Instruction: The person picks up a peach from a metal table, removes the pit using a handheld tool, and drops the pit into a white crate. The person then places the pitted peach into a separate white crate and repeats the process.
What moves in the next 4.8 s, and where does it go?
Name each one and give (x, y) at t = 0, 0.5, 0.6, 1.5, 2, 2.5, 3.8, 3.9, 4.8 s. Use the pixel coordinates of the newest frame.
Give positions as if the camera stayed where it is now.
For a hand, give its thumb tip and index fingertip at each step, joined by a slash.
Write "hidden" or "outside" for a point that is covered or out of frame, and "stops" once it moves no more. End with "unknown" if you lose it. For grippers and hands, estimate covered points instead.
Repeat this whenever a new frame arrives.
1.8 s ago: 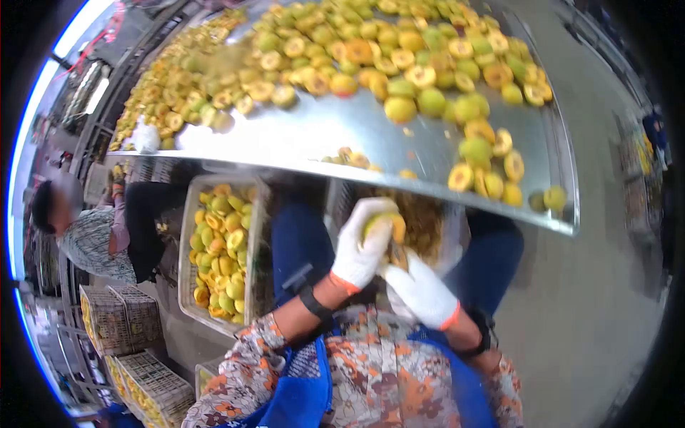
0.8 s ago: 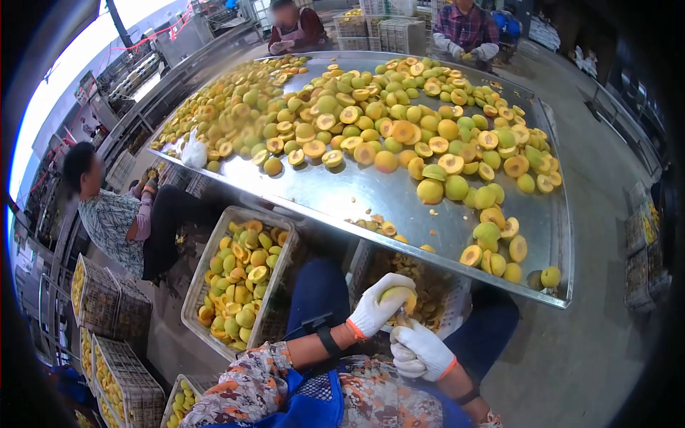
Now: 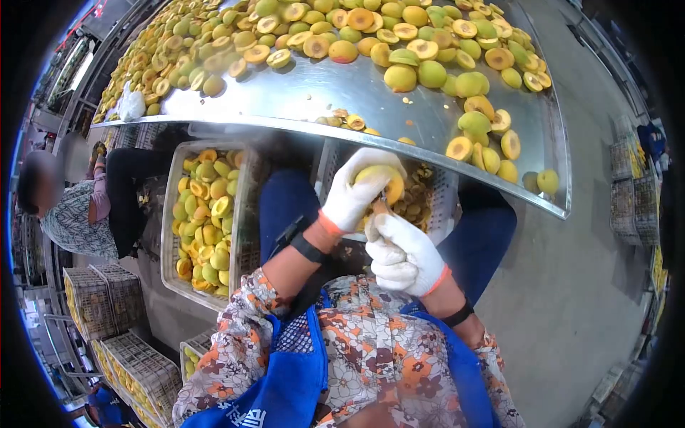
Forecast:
wooden-handled pitting tool: (380, 208) (366, 206) (366, 202) (529, 142) (462, 105) (542, 152) (377, 223) (371, 222) (385, 213)
peach half: hidden hidden hidden hidden hidden (467, 85) (366, 196) (359, 195) (387, 184)
bunch of peach halves: (484, 144) (484, 144) (484, 144) (484, 144) (410, 119) (417, 126) stops
left hand: (385, 174)/(395, 168) (355, 166)/(388, 166) (338, 149)/(377, 148) (198, 254)/(190, 254) (304, 90)/(303, 69) (468, 88)/(476, 67) (355, 178)/(374, 173) (351, 184)/(366, 173) (378, 163)/(391, 178)
right hand: (379, 223)/(375, 238) (372, 221)/(369, 239) (372, 218)/(368, 234) (522, 146)/(534, 144) (464, 114)/(466, 112) (534, 158)/(541, 150) (365, 242)/(381, 224) (359, 242)/(373, 224) (370, 229)/(368, 215)

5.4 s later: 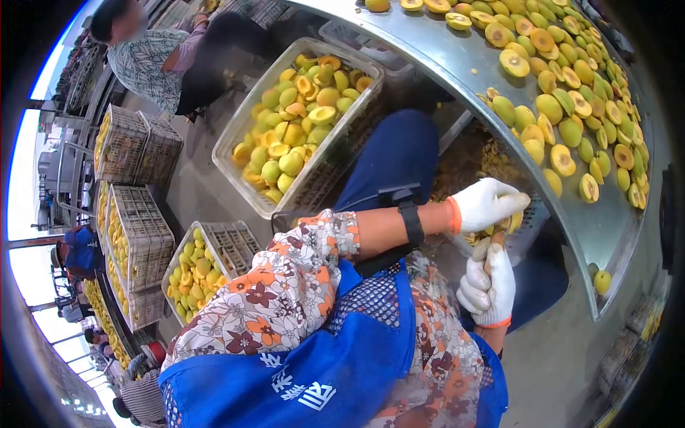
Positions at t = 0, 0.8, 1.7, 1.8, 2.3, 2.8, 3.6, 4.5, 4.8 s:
wooden-handled pitting tool: (497, 240) (515, 227) (529, 227) (534, 219) (525, 226) (511, 226) (513, 229) (510, 236) (506, 234)
peach half: (503, 110) (503, 110) (528, 139) (534, 166) (541, 197) (513, 198) (524, 204) hidden hidden
left hand: (523, 202)/(514, 217) (316, 107)/(314, 97) (527, 107)/(539, 133) (529, 128)/(544, 155) (545, 172)/(548, 190) (529, 176)/(529, 179) (537, 192)/(530, 211) (370, 29)/(368, 24) (542, 133)/(549, 113)
right hand: (495, 245)/(482, 250) (502, 241)/(498, 245) (516, 238)/(521, 231) (523, 228)/(531, 219) (512, 231)/(528, 222) (502, 235)/(500, 230) (505, 239)/(497, 246) (499, 248)/(496, 255) (495, 242)/(490, 249)

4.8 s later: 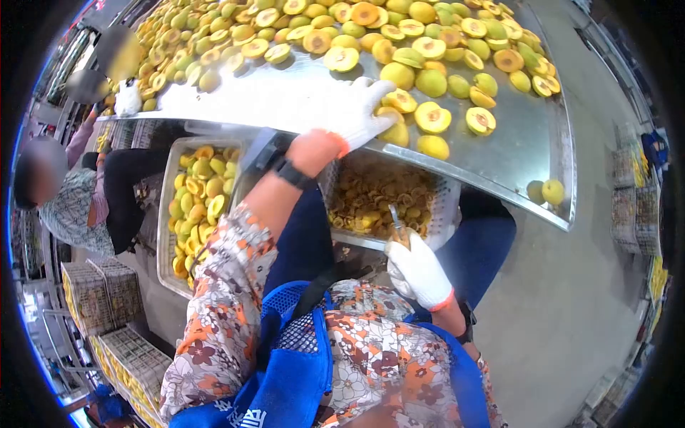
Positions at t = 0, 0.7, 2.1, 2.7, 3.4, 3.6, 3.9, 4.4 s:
wooden-handled pitting tool: (399, 230) (403, 227) (410, 211) (397, 219) (404, 227) (410, 230) (404, 231) (410, 233)
peach half: (370, 101) (366, 90) (408, 178) (403, 188) hidden hidden hidden hidden
peach half: (390, 116) (390, 116) (390, 116) (390, 116) (390, 116) (390, 116) (387, 115) (384, 159)
left hand: (385, 113)/(384, 87) (365, 104)/(367, 83) (410, 169)/(414, 168) (403, 172)/(414, 183) (187, 150)/(189, 148) (183, 140)/(173, 140) (378, 123)/(374, 97) (399, 155)/(403, 140)
right hand: (390, 246)/(393, 252) (395, 244)/(396, 246) (395, 227)/(399, 216) (398, 230)/(388, 242) (399, 246)/(400, 251) (402, 248)/(406, 251) (393, 248)/(397, 251) (397, 251)/(400, 241)

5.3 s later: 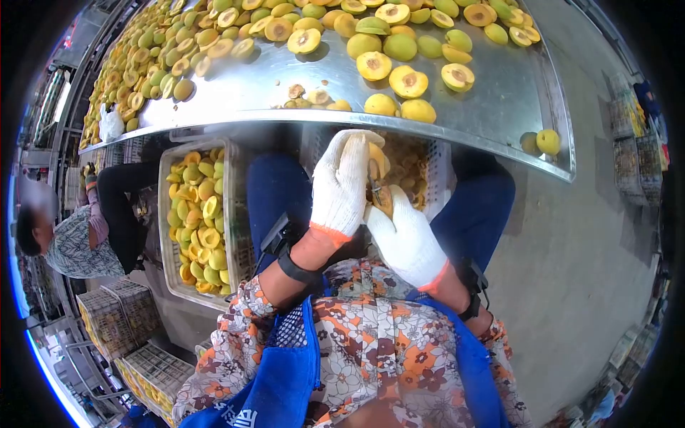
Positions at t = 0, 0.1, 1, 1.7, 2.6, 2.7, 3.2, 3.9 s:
wooden-handled pitting tool: (381, 196) (382, 197) (365, 189) (398, 196) (385, 189) (383, 192) (385, 203) (390, 186)
peach half: (376, 162) (376, 163) (360, 161) hidden hidden hidden hidden hidden
peach half: (374, 65) (374, 65) (374, 65) (374, 65) (365, 150) (364, 153) (373, 165) (376, 164)
left hand: (359, 138)/(378, 145) (361, 140)/(380, 148) (329, 126)/(368, 139) (212, 116)/(199, 103) (354, 123)/(378, 124) (346, 121)/(376, 126) (357, 138)/(385, 153) (386, 136)/(395, 157)
right hand: (368, 215)/(380, 194) (368, 216)/(378, 194) (374, 197)/(367, 220) (393, 214)/(399, 221) (372, 218)/(370, 201) (370, 218)/(369, 198) (371, 219)/(387, 199) (382, 208)/(381, 209)

